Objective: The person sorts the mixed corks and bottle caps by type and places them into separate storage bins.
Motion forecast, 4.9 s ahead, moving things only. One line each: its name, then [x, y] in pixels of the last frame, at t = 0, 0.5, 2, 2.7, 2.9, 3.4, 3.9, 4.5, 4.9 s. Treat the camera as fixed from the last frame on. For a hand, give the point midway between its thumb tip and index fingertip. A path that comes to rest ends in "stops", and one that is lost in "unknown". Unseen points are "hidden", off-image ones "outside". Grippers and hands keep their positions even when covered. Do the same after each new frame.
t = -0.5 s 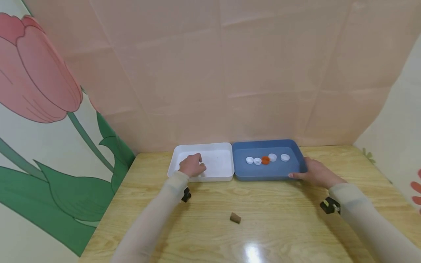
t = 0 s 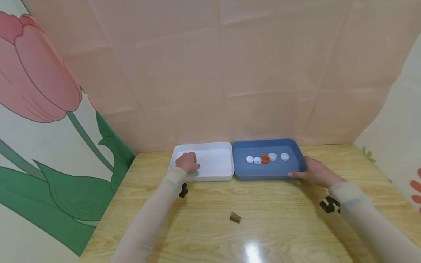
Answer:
brown cork: [235, 217] [235, 217] [235, 217] [235, 217] [235, 217] [236, 216] [237, 216] [235, 213] [227, 193]
left hand: [204, 165] [200, 167] [204, 171] [226, 201] [234, 210] [243, 217] [246, 220] [243, 215] [236, 196]

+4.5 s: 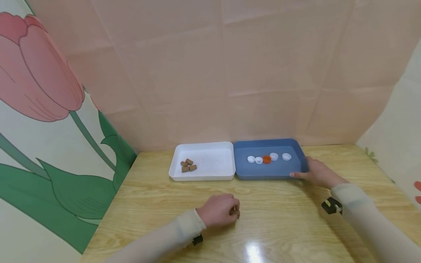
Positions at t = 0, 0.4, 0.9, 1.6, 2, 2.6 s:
brown cork: [236, 213] [228, 193] [216, 173] [207, 157] hidden hidden
left hand: [244, 215] [237, 196] [225, 175] [217, 160] [211, 161] [210, 166]

